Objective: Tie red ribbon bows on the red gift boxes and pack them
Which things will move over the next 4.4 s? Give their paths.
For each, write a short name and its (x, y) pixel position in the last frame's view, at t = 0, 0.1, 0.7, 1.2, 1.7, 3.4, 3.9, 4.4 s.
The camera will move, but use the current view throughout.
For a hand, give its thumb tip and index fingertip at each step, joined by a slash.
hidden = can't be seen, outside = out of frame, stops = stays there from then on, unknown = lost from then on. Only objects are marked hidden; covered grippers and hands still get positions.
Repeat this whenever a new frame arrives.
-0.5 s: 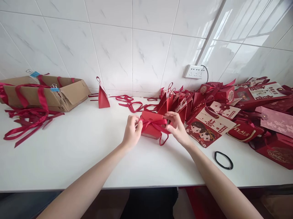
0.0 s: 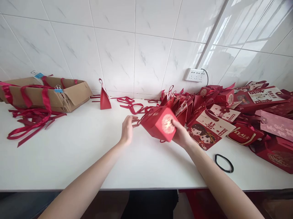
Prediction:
red gift box with ribbon bow and gold emblem: (160, 123) (173, 119) (154, 134) (157, 125) (159, 123) hidden hidden hidden
left hand: (133, 117)/(137, 120) (134, 117)/(137, 120) (135, 117)/(137, 124) (144, 126)/(147, 116) (153, 143)/(162, 135) unknown
right hand: (170, 120)/(163, 116) (177, 115)/(163, 118) (166, 132)/(160, 121) (158, 136)/(164, 119) (160, 132)/(166, 118) unknown

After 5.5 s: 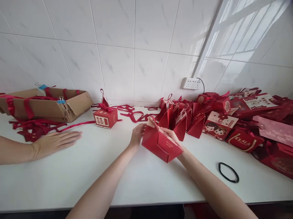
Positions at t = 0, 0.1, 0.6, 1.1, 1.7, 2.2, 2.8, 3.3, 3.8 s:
cartoon couple wedding gift box with loop handle: (161, 142) (159, 146) (160, 148) (169, 159) (161, 174) (155, 166) (155, 144) stops
left hand: (145, 122)/(149, 126) (147, 122)/(152, 127) (148, 125)/(152, 130) (147, 122)/(147, 128) (150, 127)/(155, 127) (150, 121)/(154, 126) (157, 128)/(154, 131) (159, 129)/(159, 133) (161, 131)/(159, 131)

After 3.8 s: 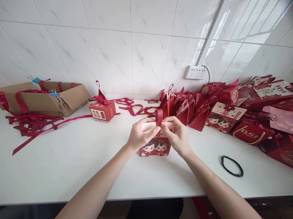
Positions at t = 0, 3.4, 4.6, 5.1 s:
cartoon couple wedding gift box with loop handle: (156, 141) (138, 122) (159, 134) (152, 124)
left hand: (160, 126)/(158, 125) (147, 116)/(151, 121) (143, 116)/(150, 120) (140, 111)/(147, 114)
right hand: (161, 124)/(163, 126) (173, 126)/(159, 131) (163, 126)/(156, 131) (158, 131)/(160, 126)

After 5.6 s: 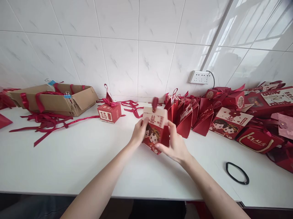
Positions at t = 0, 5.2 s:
left hand: (149, 116)/(152, 122) (163, 164)/(170, 159)

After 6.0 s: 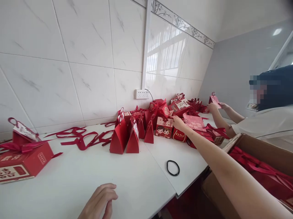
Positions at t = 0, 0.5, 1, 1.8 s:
cartoon couple wedding gift box with loop handle: (164, 127) (167, 139) (74, 201) outside
right hand: (168, 122)/(170, 120) (174, 125)/(177, 129) (99, 177)/(95, 180) (41, 169)/(39, 168)

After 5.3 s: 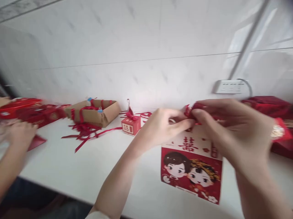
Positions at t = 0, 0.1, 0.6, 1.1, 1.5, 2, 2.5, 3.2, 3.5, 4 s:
cartoon couple wedding gift box with loop handle: (191, 163) (190, 156) (190, 152) (196, 160) (199, 162) (187, 159) (193, 153) (199, 160) (201, 164) (203, 167)
left hand: (199, 121)/(196, 132) (191, 116)/(187, 128) (185, 111)/(177, 125) (186, 113)/(180, 128) (190, 114)/(182, 129) (190, 114)/(182, 126) (183, 110)/(178, 116) (195, 115)/(185, 120) (196, 116)/(187, 121) (193, 119)/(190, 123)
right hand: (202, 115)/(200, 107) (196, 108)/(199, 97) (194, 123)/(190, 121) (200, 124)/(193, 122) (196, 125)/(194, 122) (189, 125)/(187, 128) (194, 122)/(201, 130) (198, 122)/(208, 131) (202, 119)/(204, 130) (203, 112)/(204, 132)

